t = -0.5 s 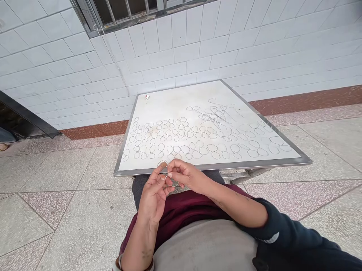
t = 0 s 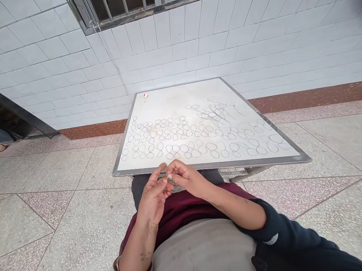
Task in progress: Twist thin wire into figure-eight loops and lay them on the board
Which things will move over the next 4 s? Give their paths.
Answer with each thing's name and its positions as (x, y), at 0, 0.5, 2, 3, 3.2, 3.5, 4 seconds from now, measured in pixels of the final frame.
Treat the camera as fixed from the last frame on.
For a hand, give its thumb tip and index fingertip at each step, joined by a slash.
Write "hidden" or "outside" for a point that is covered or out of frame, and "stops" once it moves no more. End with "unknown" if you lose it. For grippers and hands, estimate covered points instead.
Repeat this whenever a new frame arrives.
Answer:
thin wire piece: (167, 177) (169, 176) (159, 175) (165, 163) (166, 163) (169, 160) (162, 156)
left hand: (168, 177)/(164, 165) (169, 179)/(164, 166) (155, 173)/(151, 164) (161, 161)/(154, 157) (162, 159)/(155, 155) (164, 157)/(156, 152) (157, 152)/(152, 148)
right hand: (168, 176)/(170, 177) (169, 175)/(171, 175) (162, 170)/(160, 175) (170, 153)/(166, 157) (171, 161)/(168, 162) (173, 156)/(170, 159) (166, 152)/(167, 154)

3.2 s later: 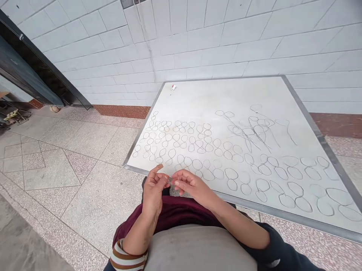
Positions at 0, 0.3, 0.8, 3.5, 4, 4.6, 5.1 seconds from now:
thin wire piece: (170, 180) (174, 177) (168, 172) hidden hidden hidden hidden
thin wire piece: hidden hidden hidden hidden hidden (230, 112) (239, 99)
left hand: (167, 175)/(162, 166) (170, 173)/(164, 162) (164, 167)/(161, 158) unknown
right hand: (175, 181)/(173, 178) (179, 177)/(176, 176) (173, 171)/(173, 171) (252, 126)/(247, 128) (239, 115)/(238, 117) (230, 115)/(232, 114) (241, 103)/(240, 105)

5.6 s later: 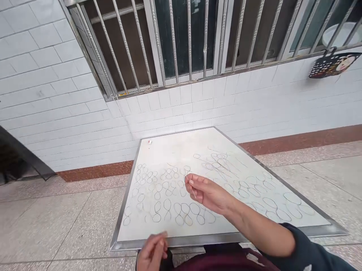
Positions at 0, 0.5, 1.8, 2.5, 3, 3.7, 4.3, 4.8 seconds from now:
thin wire piece: (189, 183) (170, 253) outside outside (164, 262) (174, 270) (175, 265) (175, 265)
left hand: (161, 232)/(163, 224) (161, 243)/(151, 222) (152, 251)/(146, 232) (146, 251)/(137, 230) (153, 251)/(144, 232) (164, 266)/(148, 231) (173, 264)/(157, 230) (172, 266)/(159, 234)
right hand: (189, 182)/(188, 184) (181, 267)/(180, 269) outside outside outside (185, 260)/(175, 257) (183, 257)/(172, 262) (181, 255)/(179, 259)

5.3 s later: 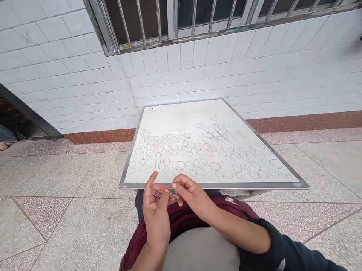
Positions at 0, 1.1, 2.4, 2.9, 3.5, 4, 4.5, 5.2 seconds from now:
thin wire piece: (170, 188) (168, 186) (169, 193) (172, 193) (172, 192) (171, 197) (170, 193) (168, 195)
left hand: (166, 187)/(155, 173) (165, 186)/(157, 174) (168, 193)/(161, 170) (172, 192)/(164, 168) (166, 190)/(160, 180) (168, 189)/(161, 178) (168, 189)/(161, 179) (167, 190)/(159, 177)
right hand: (172, 184)/(174, 189) (175, 182)/(172, 188) (173, 192)/(170, 191) (173, 190)/(177, 193) (175, 188)/(177, 190) (172, 191)/(175, 193) (171, 190)/(174, 192) (169, 193)/(171, 191)

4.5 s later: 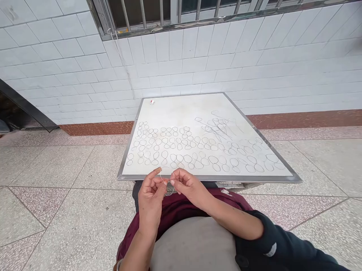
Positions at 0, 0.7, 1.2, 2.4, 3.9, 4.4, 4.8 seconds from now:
thin wire piece: (168, 184) (166, 185) (166, 187) (167, 189) (164, 192) (161, 193) (161, 193)
left hand: (166, 180)/(160, 170) (166, 181)/(157, 168) (167, 182)/(157, 170) (165, 184)/(161, 170) (160, 188)/(153, 176) (157, 188)/(152, 178) (157, 190)/(151, 179)
right hand: (170, 180)/(172, 183) (167, 184)/(169, 182) (167, 184)/(166, 185) (167, 183)/(167, 185) (160, 189)/(161, 191) (162, 188)/(163, 187) (162, 188)/(163, 188)

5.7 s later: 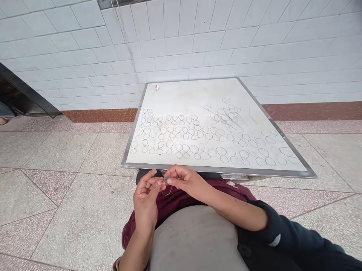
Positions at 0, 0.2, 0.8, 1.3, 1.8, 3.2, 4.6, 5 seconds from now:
thin wire piece: (165, 184) (166, 185) (166, 184) (166, 183) (167, 184) (172, 192) (173, 189) (161, 180)
left hand: (160, 180)/(154, 171) (161, 180)/(156, 172) (159, 180)/(155, 172) (163, 180)/(158, 172) (166, 181)/(160, 173) (174, 184)/(158, 168) (175, 186)/(162, 167) (160, 176)/(147, 167)
right hand: (166, 180)/(166, 179) (165, 181)/(167, 182) (167, 181)/(168, 181) (167, 180)/(168, 181) (166, 181)/(168, 181) (175, 182)/(161, 176) (168, 173)/(169, 177) (163, 195)/(165, 178)

